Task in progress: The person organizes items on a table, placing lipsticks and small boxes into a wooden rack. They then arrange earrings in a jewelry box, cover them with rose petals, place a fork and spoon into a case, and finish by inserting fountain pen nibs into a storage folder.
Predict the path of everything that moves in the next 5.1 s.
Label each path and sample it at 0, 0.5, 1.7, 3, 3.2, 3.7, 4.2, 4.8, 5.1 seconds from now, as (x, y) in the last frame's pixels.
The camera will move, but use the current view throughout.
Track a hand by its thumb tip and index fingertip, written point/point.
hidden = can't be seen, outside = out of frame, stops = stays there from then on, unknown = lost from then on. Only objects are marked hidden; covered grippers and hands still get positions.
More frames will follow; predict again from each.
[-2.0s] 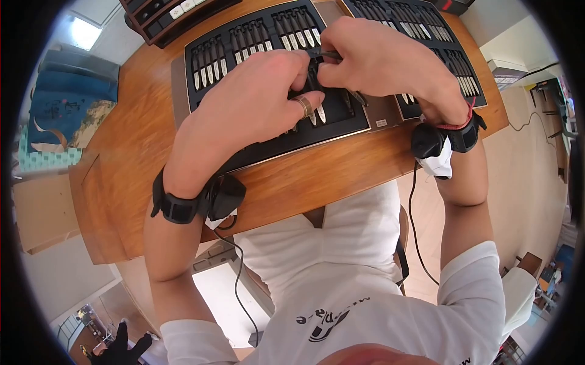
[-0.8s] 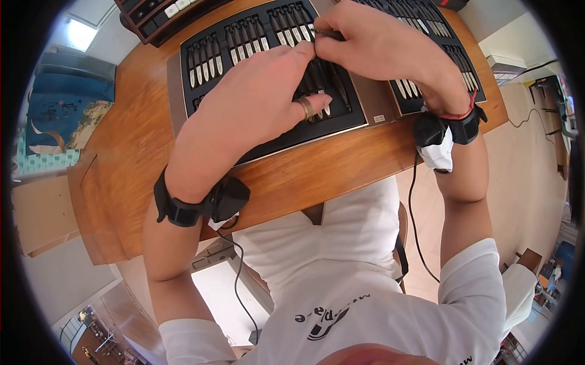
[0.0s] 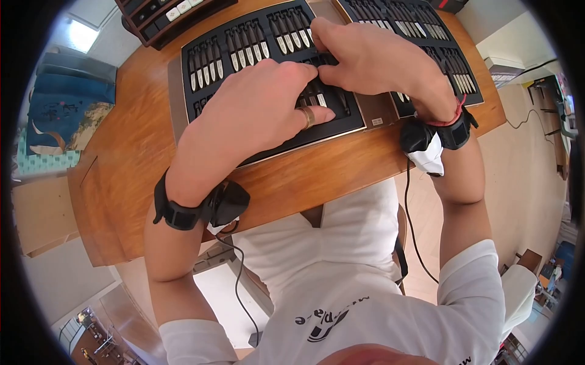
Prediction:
dark pen-shaped piece with silver tip: hidden hidden hidden (352, 53) (345, 79) (331, 50) (315, 21) (312, 34) (296, 26)
dark pen-shaped piece with silver tip: (340, 94) (340, 94) hidden hidden hidden (326, 87) stops
left hand: (324, 115)/(308, 77) (321, 116)/(306, 82) (315, 100)/(311, 78) (310, 99)/(305, 79) (307, 101)/(306, 84) (335, 109)/(313, 72) (332, 108)/(313, 69) (285, 29)/(279, 54) (267, 26)/(266, 52)
right hand: (326, 67)/(333, 47) (326, 63)/(332, 42) (327, 62)/(326, 41) (336, 75)/(337, 67) (340, 108)/(339, 94) (315, 27)/(337, 39) (326, 18)/(318, 19) (313, 40)/(307, 33) (324, 23)/(327, 29)

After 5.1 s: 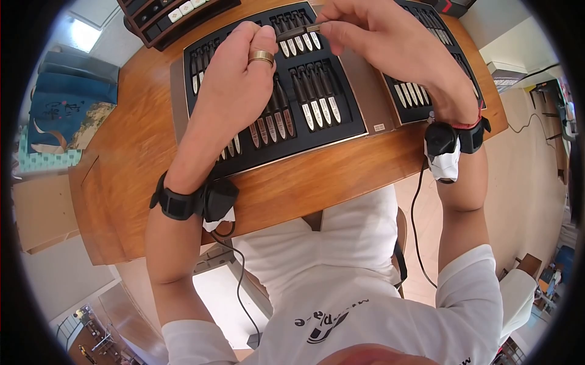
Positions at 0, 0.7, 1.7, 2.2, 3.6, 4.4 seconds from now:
dark pen-shaped piece with silver tip: (300, 31) (335, 52) (344, 54) (339, 97) hidden hidden
left hand: (270, 30)/(269, 56) (289, 53)/(289, 52) (301, 72)/(298, 58) (307, 97)/(324, 81) (307, 126)/(341, 110) (308, 131)/(336, 121)
right hand: (329, 29)/(331, 35) (350, 27)/(375, 54) (358, 32)/(386, 56) (340, 63)/(359, 68) (337, 50)/(358, 55) (330, 37)/(358, 44)

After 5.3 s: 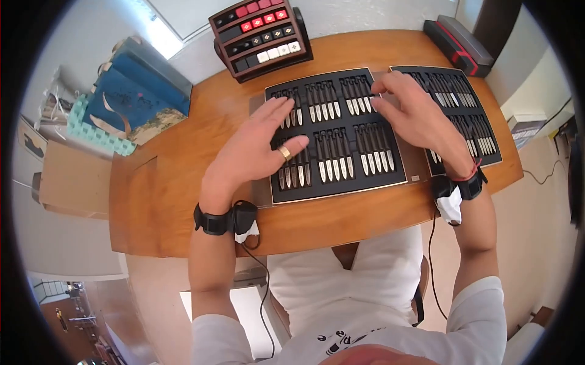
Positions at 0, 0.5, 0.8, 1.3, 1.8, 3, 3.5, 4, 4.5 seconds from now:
left hand: (301, 137)/(290, 104) (304, 146)/(286, 108) (300, 137)/(287, 107) (281, 128)/(283, 108) (267, 122)/(269, 106) (266, 133)/(251, 140) (267, 130)/(250, 135) (259, 124)/(252, 132) (263, 119)/(255, 131)
right hand: (379, 102)/(382, 91) (360, 146)/(354, 107) (361, 143)/(356, 106) (359, 140)/(354, 103) (345, 147)/(344, 115) (467, 80)/(470, 86) (480, 73)/(476, 75) (473, 84)/(472, 91) (468, 90)/(470, 92)

